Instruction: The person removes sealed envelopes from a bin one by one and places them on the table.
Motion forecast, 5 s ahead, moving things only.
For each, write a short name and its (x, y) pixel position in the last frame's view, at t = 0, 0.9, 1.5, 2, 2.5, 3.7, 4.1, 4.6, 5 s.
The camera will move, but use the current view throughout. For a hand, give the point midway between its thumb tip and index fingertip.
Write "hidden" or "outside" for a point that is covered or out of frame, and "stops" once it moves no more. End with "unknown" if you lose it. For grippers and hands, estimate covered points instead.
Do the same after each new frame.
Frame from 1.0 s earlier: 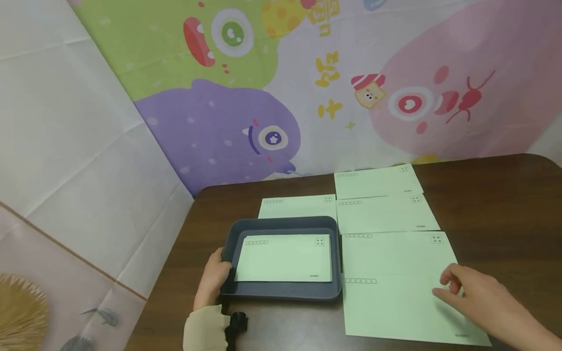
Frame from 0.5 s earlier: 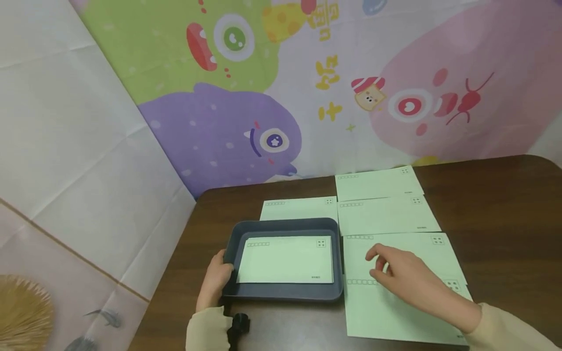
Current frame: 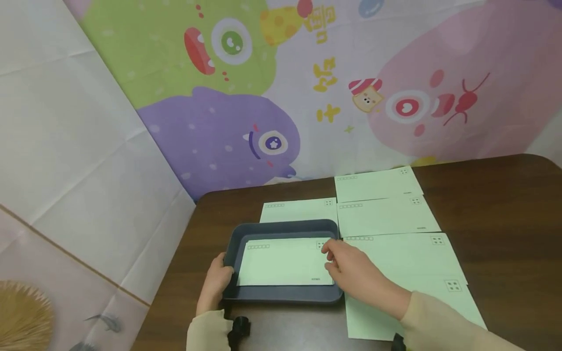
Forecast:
right hand: (321, 256) (317, 256) (313, 257) (308, 259) (308, 258) (308, 248) stops

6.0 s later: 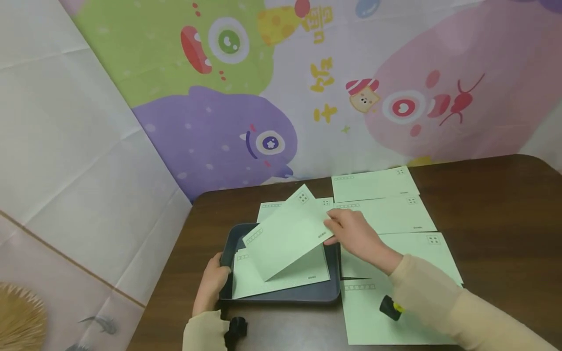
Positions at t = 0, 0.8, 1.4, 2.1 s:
light green envelope: (288, 232) (332, 190) (380, 170) (417, 167)
right hand: (323, 225) (370, 181) (417, 166) (454, 174)

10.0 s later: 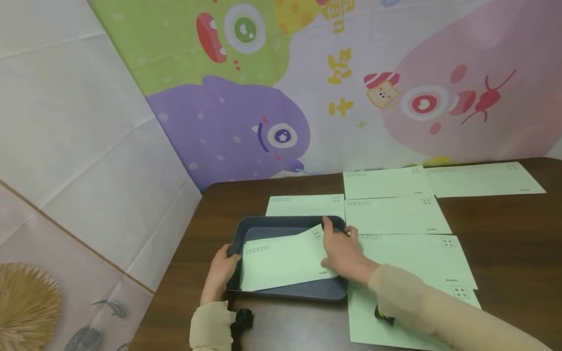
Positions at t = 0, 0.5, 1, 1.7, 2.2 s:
light green envelope: (286, 259) (288, 257) (288, 253) (285, 253) (286, 242)
right hand: (320, 235) (322, 238) (325, 241) (329, 242) (333, 234)

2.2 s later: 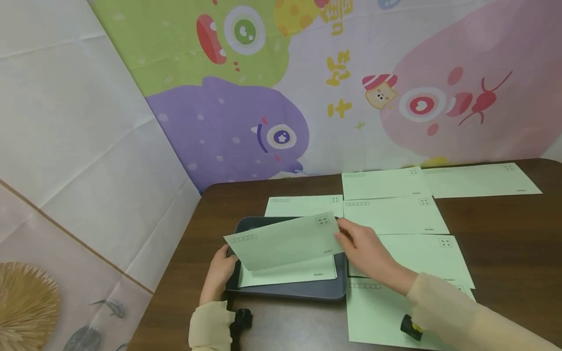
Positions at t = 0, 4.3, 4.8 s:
light green envelope: (285, 242) (497, 216) (497, 216)

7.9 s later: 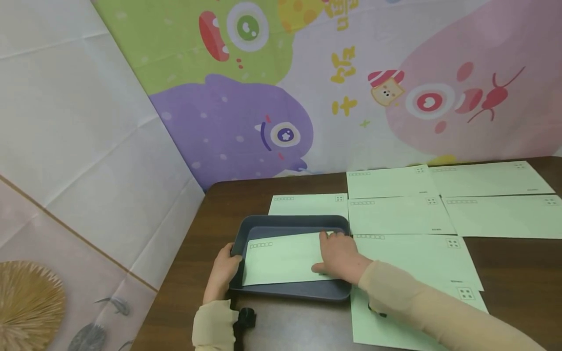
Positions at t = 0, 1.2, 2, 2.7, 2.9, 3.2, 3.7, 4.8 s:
light green envelope: (290, 258) (285, 259) (287, 257) (298, 249) (303, 248) (311, 242) (333, 239) (404, 230)
right hand: (315, 249) (314, 237) (317, 234) (331, 222) (336, 221) (351, 217) (372, 219) (442, 224)

